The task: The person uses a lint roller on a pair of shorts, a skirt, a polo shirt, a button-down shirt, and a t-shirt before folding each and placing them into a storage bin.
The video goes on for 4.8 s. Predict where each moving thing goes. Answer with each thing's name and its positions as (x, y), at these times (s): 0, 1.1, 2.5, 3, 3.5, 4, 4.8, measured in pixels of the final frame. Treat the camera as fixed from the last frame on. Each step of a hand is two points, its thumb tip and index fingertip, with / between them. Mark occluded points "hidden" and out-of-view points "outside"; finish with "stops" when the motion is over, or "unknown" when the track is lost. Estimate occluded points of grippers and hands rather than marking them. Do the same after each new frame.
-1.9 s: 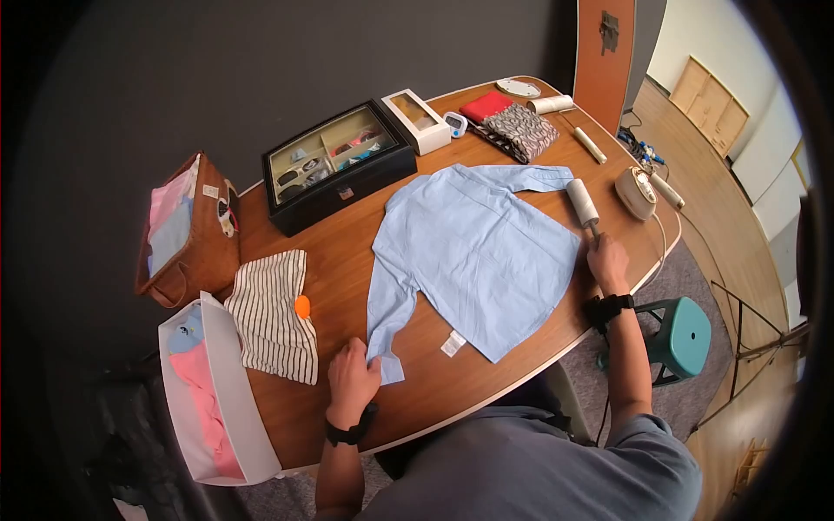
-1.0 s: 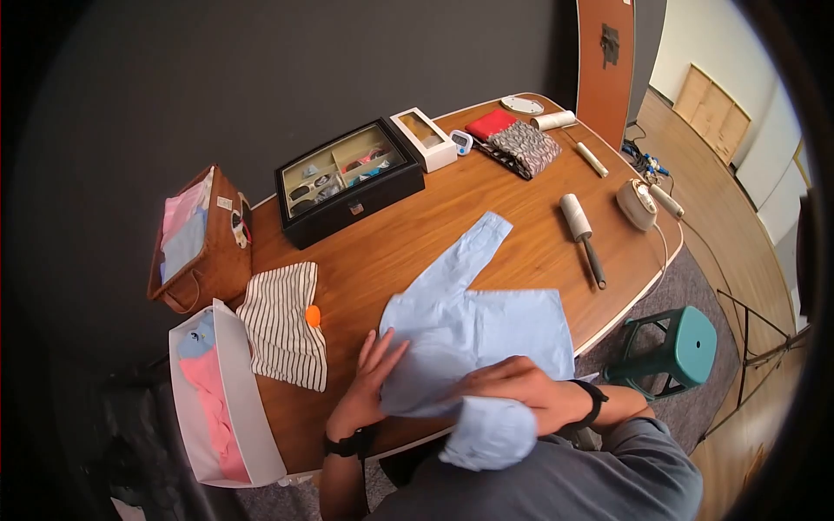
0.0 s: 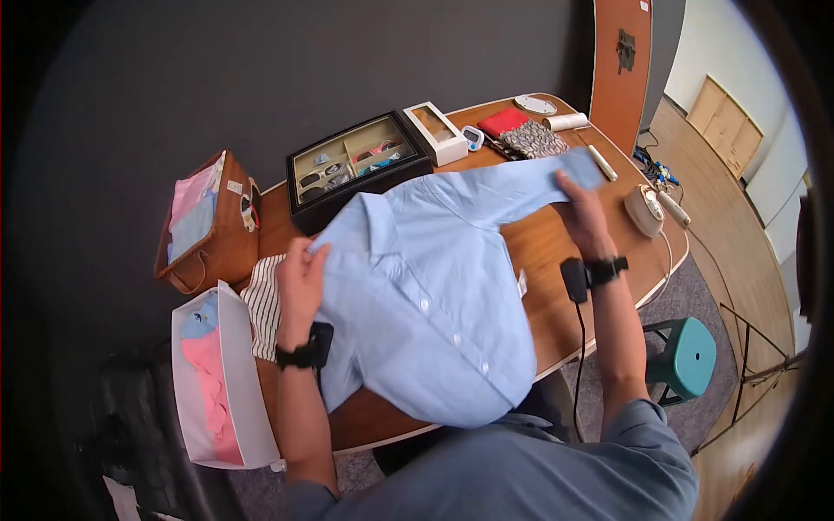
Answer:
light blue button-down shirt: (427, 293) (446, 300) (442, 293) (435, 294) (437, 292) (438, 299) (439, 280)
left hand: (325, 252)/(316, 253) (393, 372)/(358, 309) (351, 394)/(328, 367) (335, 401)/(336, 404) (342, 401)/(336, 409) (345, 386)/(331, 410) (337, 370)/(325, 364)
right hand: (564, 171)/(555, 172) (524, 263)/(522, 236) (464, 322)/(455, 268) unknown

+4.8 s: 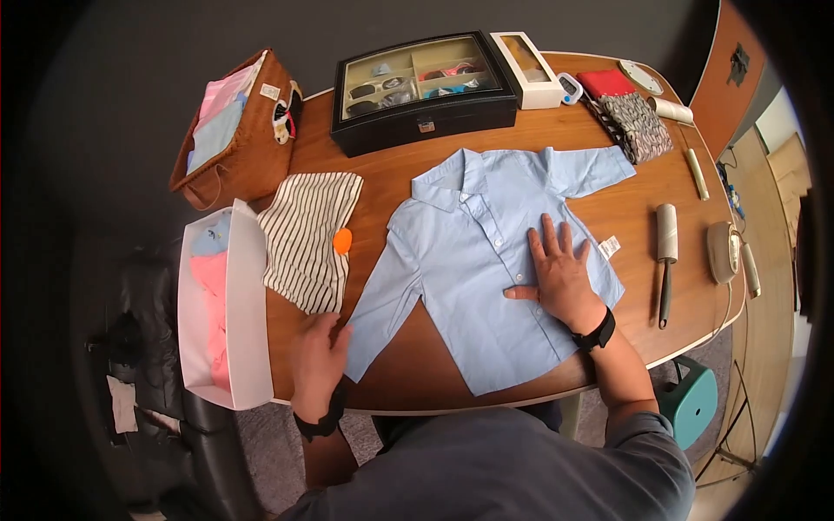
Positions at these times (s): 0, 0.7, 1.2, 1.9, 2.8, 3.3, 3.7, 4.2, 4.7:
lint roller with dark gray handle: (667, 257) (667, 257) (667, 257) (667, 257) (667, 257) (667, 257) (665, 252) (581, 247) (583, 240)
left hand: (350, 331)/(338, 320) (438, 309)/(434, 237) (425, 298)/(428, 235) unknown
right hand: (509, 298)/(538, 232) (518, 273)/(544, 260) (514, 269)/(527, 266) (519, 270)/(532, 265) (525, 254)/(547, 260) (592, 240)/(609, 247) (659, 274)/(663, 285) (586, 273)/(599, 275) (586, 269)/(600, 273)

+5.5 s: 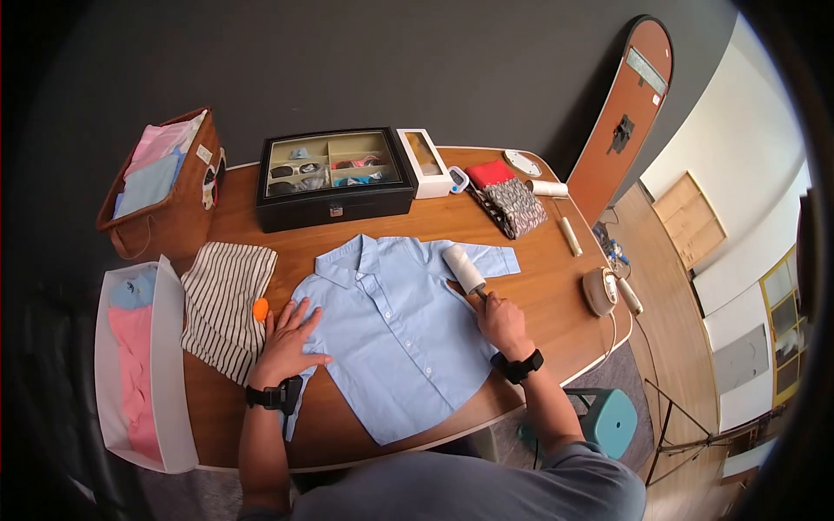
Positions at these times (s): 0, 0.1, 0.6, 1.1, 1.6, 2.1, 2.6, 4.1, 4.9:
lint roller with dark gray handle: (473, 284) (495, 280) (431, 273) (435, 271) (423, 248) (395, 256) (422, 273) (386, 328) (424, 371)
right hand: (483, 297)/(494, 306) (493, 296)/(502, 305) (442, 292)/(454, 296) (442, 291)/(454, 296) (424, 261)/(435, 267) (400, 271)/(412, 279) (428, 291)/(441, 298) (403, 347)/(420, 349) (436, 391)/(452, 396)

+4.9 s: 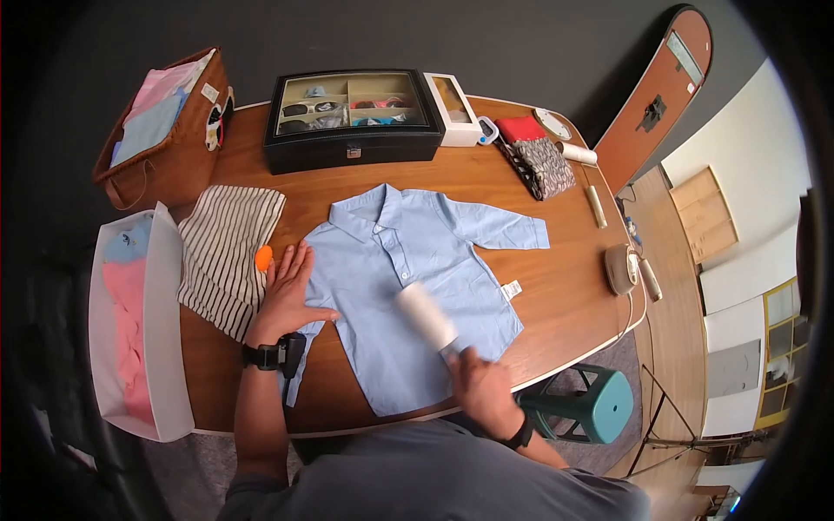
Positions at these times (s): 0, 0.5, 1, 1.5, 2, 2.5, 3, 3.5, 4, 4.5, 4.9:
lint roller with dark gray handle: (442, 336) (526, 309) (542, 327) (529, 345) (435, 363) (417, 288) (374, 261) (426, 389) (412, 330) (371, 330) (347, 305)
right hand: (452, 359)/(467, 365) (522, 331)/(528, 344) (540, 345)/(546, 357) (528, 361)/(536, 373) (446, 382)/(464, 384) (436, 309)/(457, 312) (393, 271)/(411, 260) (444, 381)/(457, 361) (429, 338)/(448, 321) (386, 347)/(413, 340) (360, 320)/(384, 323)

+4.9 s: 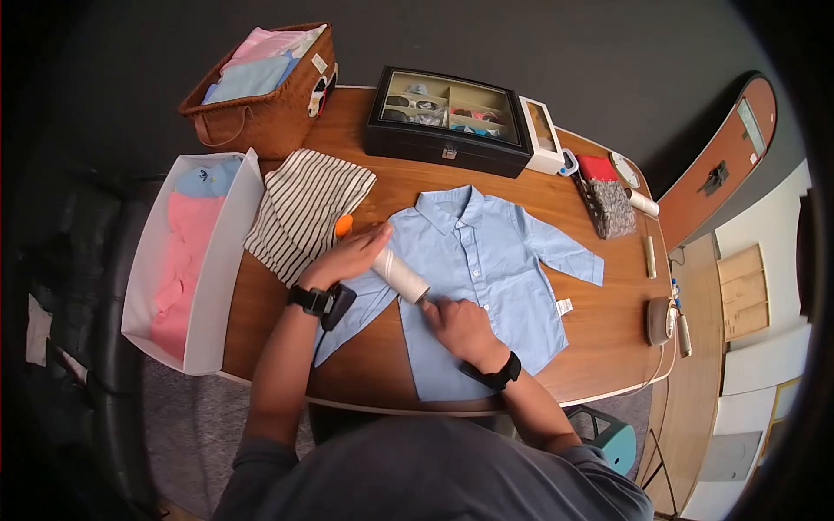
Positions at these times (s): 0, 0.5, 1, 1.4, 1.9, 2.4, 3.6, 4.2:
lint roller with dark gray handle: (416, 289) (422, 261) (332, 387) (422, 266) (396, 295) (378, 314) (414, 293) (415, 286)
left hand: (386, 228)/(385, 226) (455, 226)/(422, 226) (456, 241)/(424, 232) (459, 229)/(415, 225) (461, 224)/(419, 226) (493, 225)/(458, 227) (486, 232)/(452, 228) (483, 235)/(453, 227)
right hand: (426, 305)/(445, 315) (429, 276)/(447, 290) (354, 406)/(370, 392) (430, 280)/(446, 292) (407, 318)/(429, 319) (394, 338)/(405, 335) (424, 315)/(441, 322) (423, 308)/(438, 313)

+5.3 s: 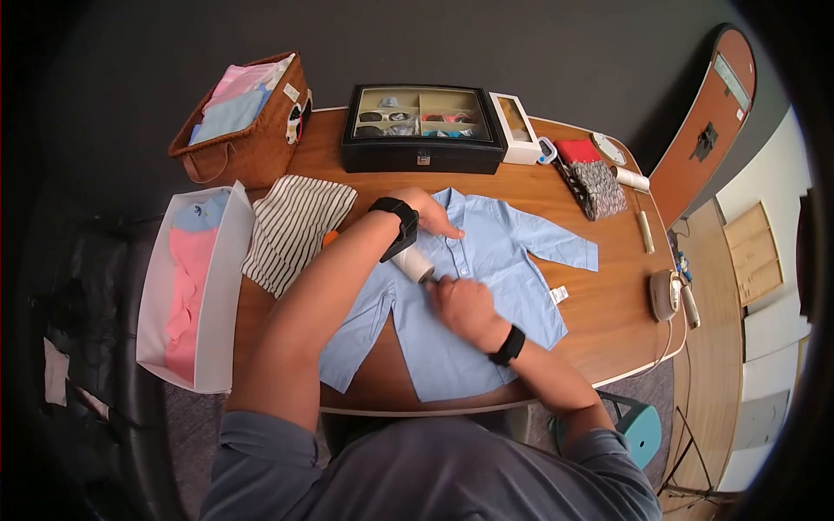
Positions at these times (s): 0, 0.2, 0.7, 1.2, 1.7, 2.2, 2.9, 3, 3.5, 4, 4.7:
lint roller with dark gray handle: (421, 270) (371, 358) (448, 315) (545, 297) (423, 304) (529, 268) (455, 356) (461, 373) (448, 360) (469, 404) (542, 331)
left hand: (460, 238)/(436, 231) (457, 238)/(436, 230) (428, 234)/(430, 226) (407, 317)/(404, 249) (397, 305)/(389, 241) (395, 308)/(388, 240) unknown
right hand: (430, 285)/(447, 295) (393, 374)/(409, 369) (456, 337)/(478, 343) (544, 313)/(550, 329) (438, 320)/(455, 331) (529, 284)/(537, 303) (464, 374)/(485, 376) (470, 390)/(491, 391) (461, 377)/(481, 376) (484, 411)/(492, 409) (538, 348)/(545, 365)

